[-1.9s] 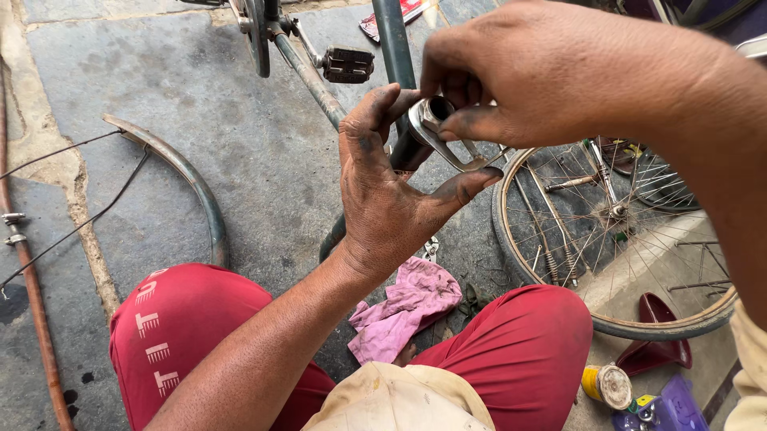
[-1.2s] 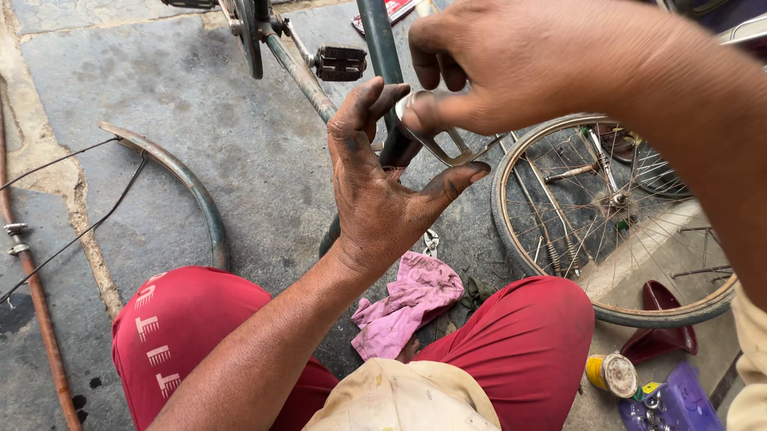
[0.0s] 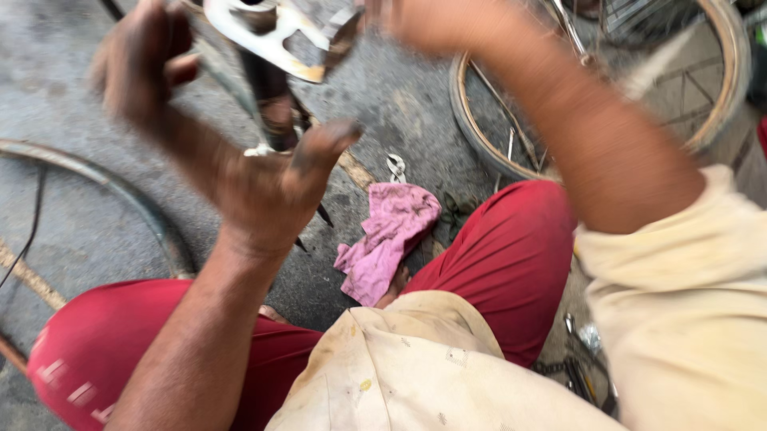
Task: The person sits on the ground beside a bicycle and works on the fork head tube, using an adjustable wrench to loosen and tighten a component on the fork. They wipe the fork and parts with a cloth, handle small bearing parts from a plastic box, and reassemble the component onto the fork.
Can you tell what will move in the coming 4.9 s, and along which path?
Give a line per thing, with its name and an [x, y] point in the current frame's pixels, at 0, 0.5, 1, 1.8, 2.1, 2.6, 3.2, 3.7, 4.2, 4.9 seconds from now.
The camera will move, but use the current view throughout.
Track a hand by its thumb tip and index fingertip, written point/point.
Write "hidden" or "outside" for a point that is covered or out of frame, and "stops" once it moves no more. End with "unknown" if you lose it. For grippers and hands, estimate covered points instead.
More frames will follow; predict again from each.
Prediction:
pink cloth: [387, 237] [372, 206] [435, 224] [609, 354] [609, 354] hidden hidden hidden hidden hidden
large flat double-ended wrench: hidden [474, 200] [474, 200] [474, 200] [440, 198] [408, 141] [536, 173] outside outside outside
silver headset lock nut: [253, 7] [253, 7] [253, 7] [253, 7] [253, 7] [253, 7] [253, 7] [253, 7] outside [256, 6]
left hand: [356, 147]/[176, 57] [381, 207]/[358, 196] [417, 222]/[428, 223] [392, 214]/[386, 219] [370, 210]/[364, 212] [342, 244]/[326, 240] [386, 109]/[290, 37] [325, 65]/[305, 37] [336, 68]/[326, 45] [349, 67]/[332, 42]

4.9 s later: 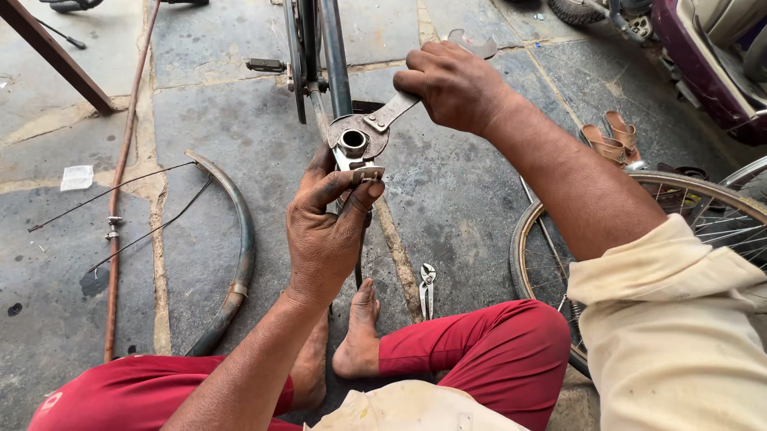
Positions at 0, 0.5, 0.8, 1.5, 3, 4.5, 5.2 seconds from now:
large flat double-ended wrench: [410, 96] [458, 156] [426, 106] [413, 102] [441, 116] [454, 155] [403, 92]
right hand: [415, 86]/[415, 88] [472, 150]/[476, 153] [428, 100]/[423, 95] [412, 90]/[413, 91] [439, 106]/[435, 101] [471, 156]/[476, 156] [403, 85]/[404, 84]

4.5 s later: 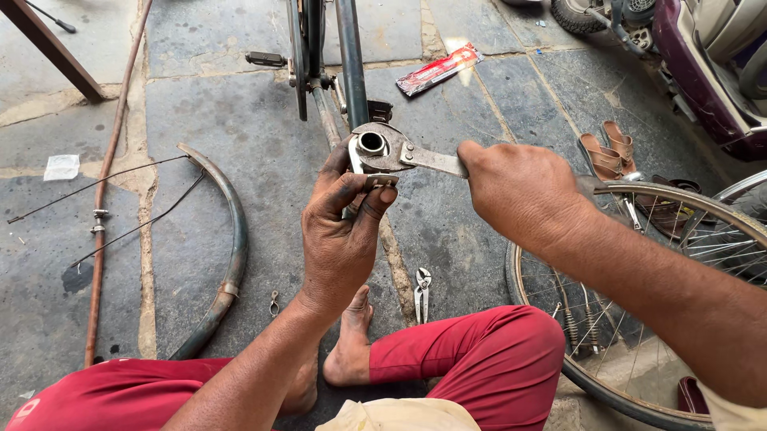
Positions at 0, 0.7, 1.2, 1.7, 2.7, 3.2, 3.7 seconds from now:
large flat double-ended wrench: [467, 168] [411, 99] [418, 107] [444, 156] [455, 195] [455, 180] [420, 107]
silver headset lock nut: [372, 144] [365, 150] [363, 146] [352, 133] [363, 143] stops
chrome lamp bracket: [374, 175] [373, 174] [373, 173] [358, 166] [366, 173] stops
left hand: [394, 189]/[395, 181] [401, 194]/[395, 189] [400, 190]/[393, 186] [377, 183]/[375, 175] [391, 190]/[388, 182] stops
right hand: [477, 165]/[482, 165] [408, 88]/[410, 87] [420, 94]/[419, 94] [452, 160]/[452, 160] [467, 194]/[470, 191] [470, 178]/[471, 173] [420, 96]/[414, 88]

